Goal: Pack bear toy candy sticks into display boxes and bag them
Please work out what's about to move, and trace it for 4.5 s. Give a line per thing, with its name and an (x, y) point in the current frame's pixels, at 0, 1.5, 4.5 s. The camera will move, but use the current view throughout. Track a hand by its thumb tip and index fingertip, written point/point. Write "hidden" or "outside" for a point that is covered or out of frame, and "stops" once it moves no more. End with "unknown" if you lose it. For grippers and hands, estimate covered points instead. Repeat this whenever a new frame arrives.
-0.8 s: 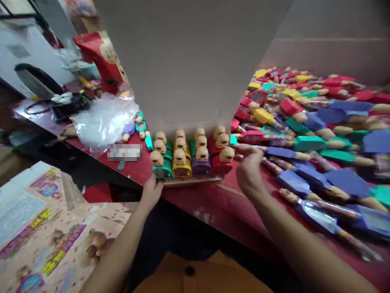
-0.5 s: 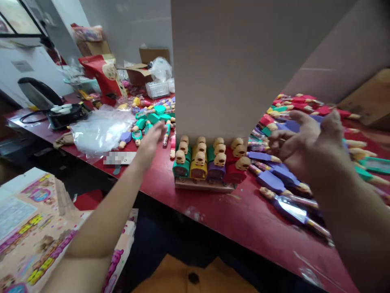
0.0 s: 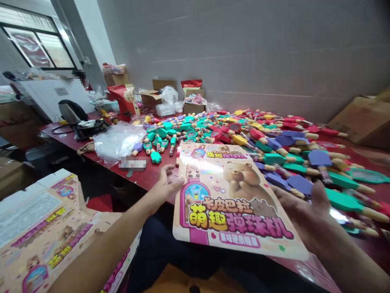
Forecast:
printed display box filled with bear candy sticks: (232, 199) (208, 166) hidden
left hand: (184, 179)/(178, 169) (187, 180)/(184, 182) (130, 141)/(125, 140)

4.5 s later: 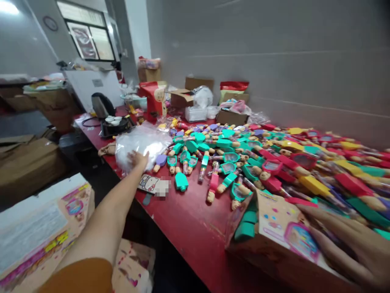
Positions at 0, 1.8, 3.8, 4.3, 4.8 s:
clear plastic bag: (143, 146) outside (369, 165) (328, 195) (343, 209)

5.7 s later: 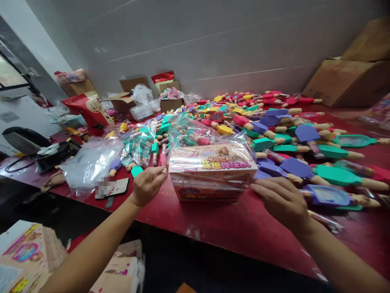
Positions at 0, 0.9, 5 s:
printed display box filled with bear candy sticks: (211, 173) (211, 172) (230, 228)
clear plastic bag: (207, 146) (204, 143) (249, 200)
left hand: (162, 177)/(168, 177) (170, 174)/(173, 176) (136, 181)/(165, 178)
right hand: (262, 187)/(250, 190) (258, 185)/(250, 184) outside/(291, 240)

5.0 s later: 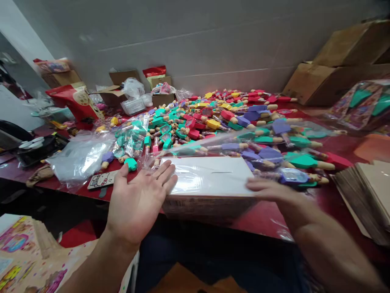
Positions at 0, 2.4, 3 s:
clear plastic bag: (222, 167) (218, 162) (230, 183)
left hand: (131, 161)/(157, 158) (166, 149)/(159, 155) (164, 211)/(165, 216)
right hand: (279, 220)/(249, 191) (187, 195)/(184, 177) (331, 180)/(265, 164)

